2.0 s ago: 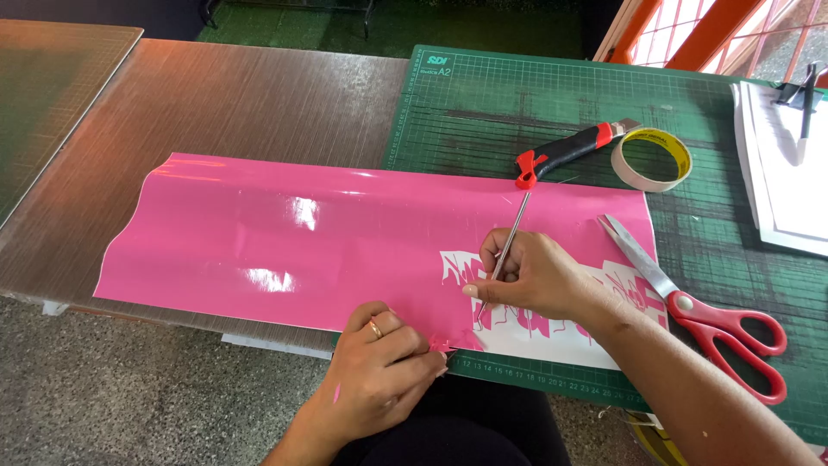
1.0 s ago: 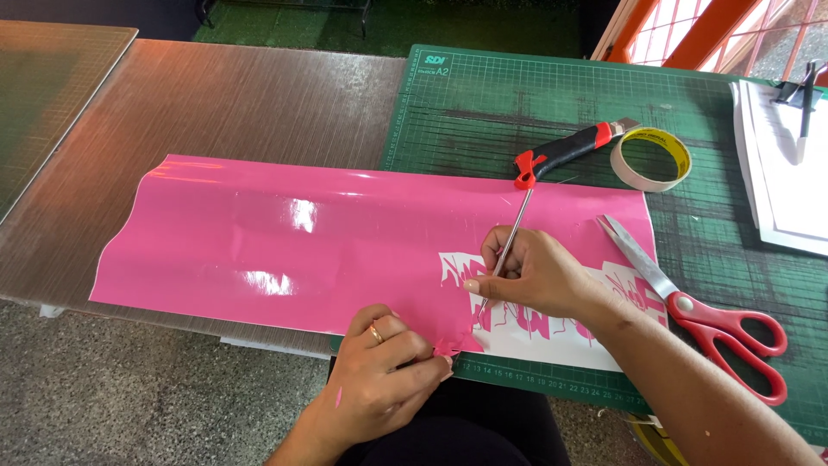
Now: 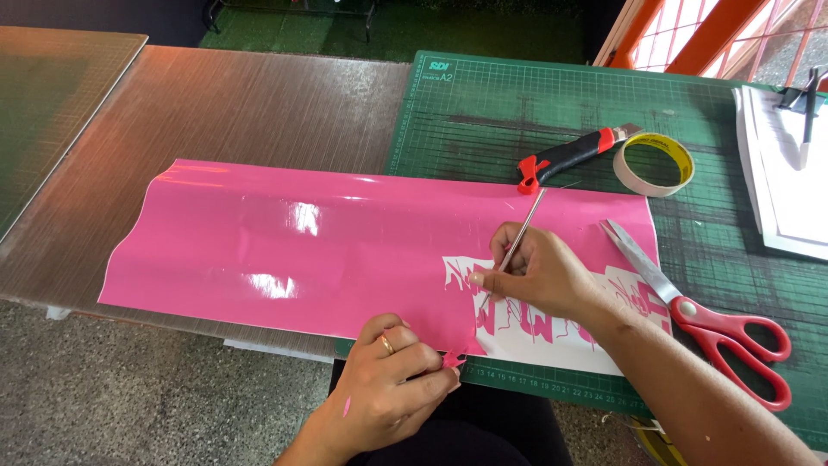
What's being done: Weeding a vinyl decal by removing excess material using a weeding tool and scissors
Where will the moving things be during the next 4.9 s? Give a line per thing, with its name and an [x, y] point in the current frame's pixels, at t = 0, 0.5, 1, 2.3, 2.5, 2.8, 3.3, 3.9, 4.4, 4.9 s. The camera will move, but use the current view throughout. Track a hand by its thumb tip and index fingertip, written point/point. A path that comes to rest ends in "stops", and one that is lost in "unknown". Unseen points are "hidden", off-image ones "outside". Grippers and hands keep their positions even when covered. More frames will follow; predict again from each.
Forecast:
metal weeding tool: [514, 247] [514, 252] [515, 245] [522, 228] [523, 230] [524, 232] [525, 231] [537, 241] [537, 251] [539, 260]
left hand: [455, 372]/[451, 378] [454, 372]/[452, 379] [456, 373]/[454, 381] [464, 388]/[457, 388] [462, 383]/[457, 389] [463, 391]/[458, 394] [463, 387]/[458, 390] [464, 390]/[459, 391] [460, 395]/[458, 392] [461, 396]/[459, 393]
right hand: [471, 281]/[500, 268] [470, 286]/[501, 275] [469, 279]/[502, 269] [483, 242]/[502, 245] [484, 246]/[499, 250] [485, 247]/[500, 253] [485, 246]/[498, 251] [503, 254]/[514, 261] [503, 275]/[516, 281] [512, 281]/[525, 283]

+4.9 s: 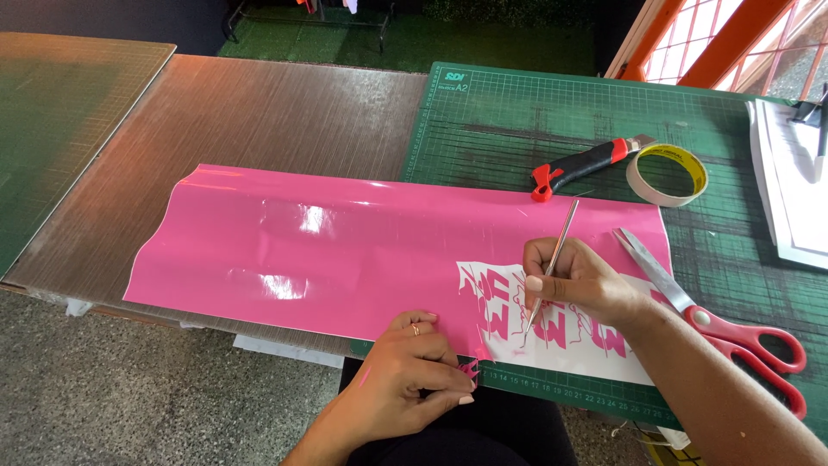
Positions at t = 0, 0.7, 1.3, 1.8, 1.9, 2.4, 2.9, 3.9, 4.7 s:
metal weeding tool: [552, 265] [546, 250] [555, 246] [530, 296] [524, 300] [541, 313] [540, 309] [531, 325] [533, 249]
crumpled pink vinyl scrap: [471, 369] [466, 367] [464, 345] [478, 352] [478, 352] [474, 343] [471, 348] [474, 348] [480, 352]
left hand: [475, 396]/[472, 393] [469, 391]/[463, 391] [479, 364]/[437, 376] [499, 391]/[469, 389] [498, 391]/[466, 388] [492, 375]/[469, 365] [488, 372]/[456, 374] [489, 358]/[463, 366] [491, 380]/[464, 376]
right hand: [526, 285]/[539, 287] [506, 274]/[522, 278] [515, 265]/[526, 269] [496, 304]/[492, 302] [485, 299]/[507, 303] [492, 323]/[522, 316] [494, 318]/[527, 314] [483, 349]/[518, 326] [499, 271]/[503, 284]

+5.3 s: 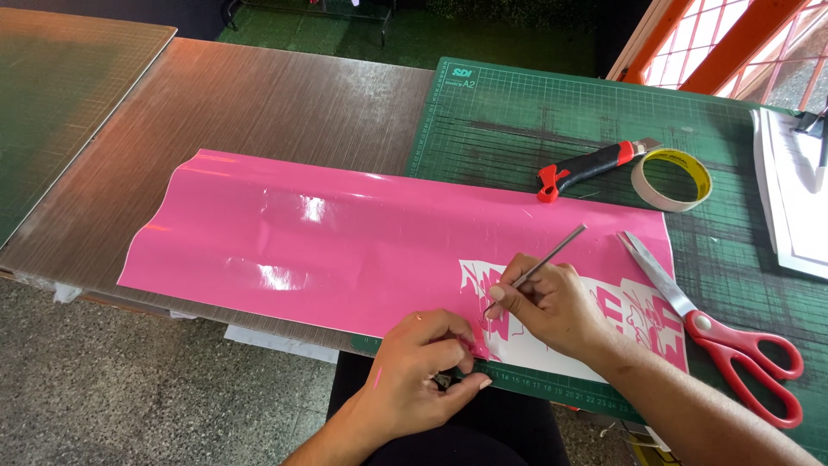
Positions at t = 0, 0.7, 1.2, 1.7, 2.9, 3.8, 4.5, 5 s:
metal weeding tool: [538, 265] [545, 281] [545, 281] [684, 292] [763, 419] [741, 390] [700, 422] [584, 459]
red-handled scissors: [710, 331] [710, 331] [710, 331] [703, 329] [667, 438] [654, 414] [624, 459] [522, 420]
crumpled pink vinyl scrap: [480, 347] [468, 342] [469, 347] [465, 339] [476, 337] [467, 331] [468, 330] [472, 337]
left hand: [492, 378]/[462, 372] [477, 374]/[450, 372] [473, 374]/[449, 373] [470, 367]/[446, 365] [447, 359]/[468, 352] [435, 361]/[459, 362] [438, 364]/[466, 361] [434, 366]/[466, 363]
right hand: [490, 288]/[500, 298] [494, 299]/[502, 310] [494, 298]/[504, 312] [637, 252]/[639, 271] [679, 435]/[659, 448] [692, 462]/[684, 400] outside/[648, 458] [540, 463]/[553, 441]

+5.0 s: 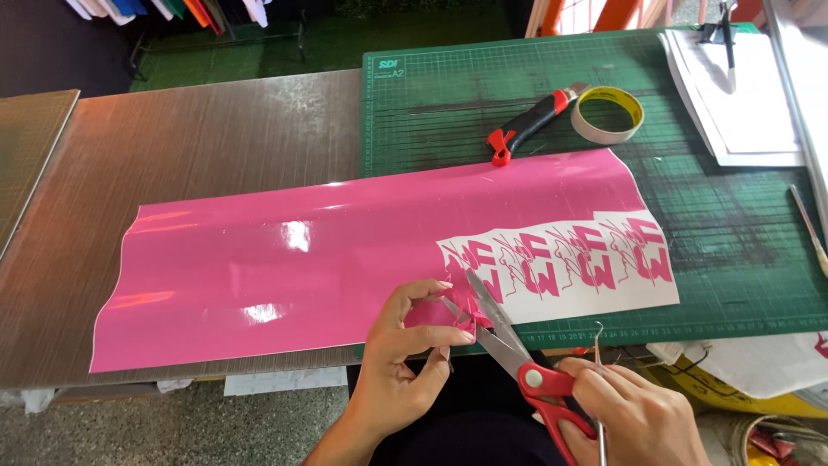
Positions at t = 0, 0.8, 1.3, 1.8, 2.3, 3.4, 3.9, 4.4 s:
metal weeding tool: [600, 395] [576, 404] [599, 402] [758, 354] [662, 381] [659, 405] hidden hidden
red-handled scissors: [534, 378] [518, 370] [534, 373] [734, 276] stops
crumpled pink vinyl scrap: [466, 315] [458, 316] [446, 317] [431, 297] [531, 356] [570, 411] hidden hidden
left hand: [438, 354]/[468, 341] [436, 359]/[468, 348] [429, 350]/[456, 340] [423, 347]/[443, 317] [470, 396]/[517, 382] outside/[560, 400] [436, 430]/[452, 372] [378, 348]/[394, 325]
right hand: [562, 413]/[568, 388] [542, 406]/[548, 369] [538, 401]/[558, 379] [736, 319]/[757, 309] [565, 356]/[617, 364] [565, 409]/[655, 435] unknown

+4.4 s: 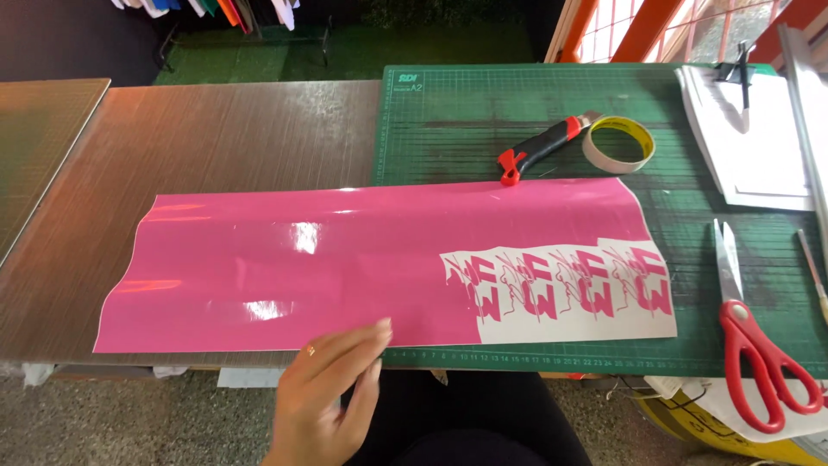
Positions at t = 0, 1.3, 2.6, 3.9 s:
metal weeding tool: hidden [518, 341] [526, 343] [561, 338]
small pink vinyl strip: hidden hidden [445, 296] [443, 340]
left hand: [371, 358]/[388, 337] [421, 304]/[434, 293] [443, 303]/[446, 304] [443, 367]/[448, 359]
right hand: [821, 312]/[819, 285] [481, 324]/[477, 318] [488, 326]/[486, 325] [509, 301]/[503, 292]

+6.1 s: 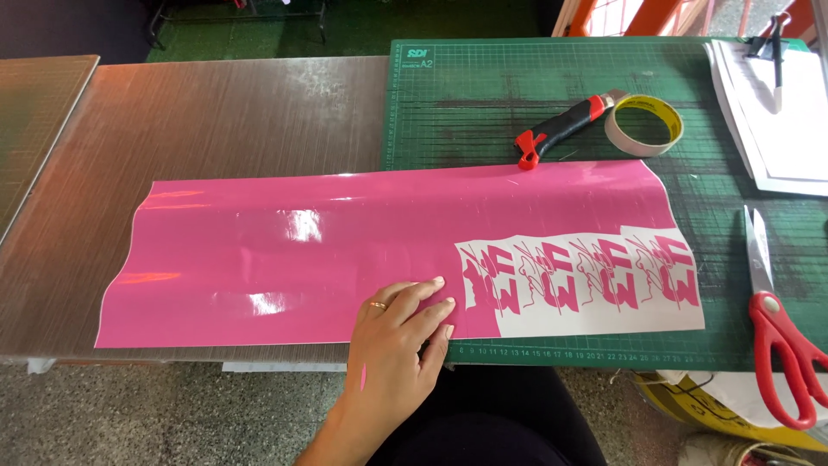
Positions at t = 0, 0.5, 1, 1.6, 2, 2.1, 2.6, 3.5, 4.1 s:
left hand: [447, 324]/[450, 306] [447, 324]/[450, 305] [456, 320]/[457, 257] [454, 319]/[453, 261] [455, 317]/[454, 259] [455, 317]/[455, 259] [457, 316]/[454, 262] [458, 318]/[456, 263] [457, 314]/[470, 271]

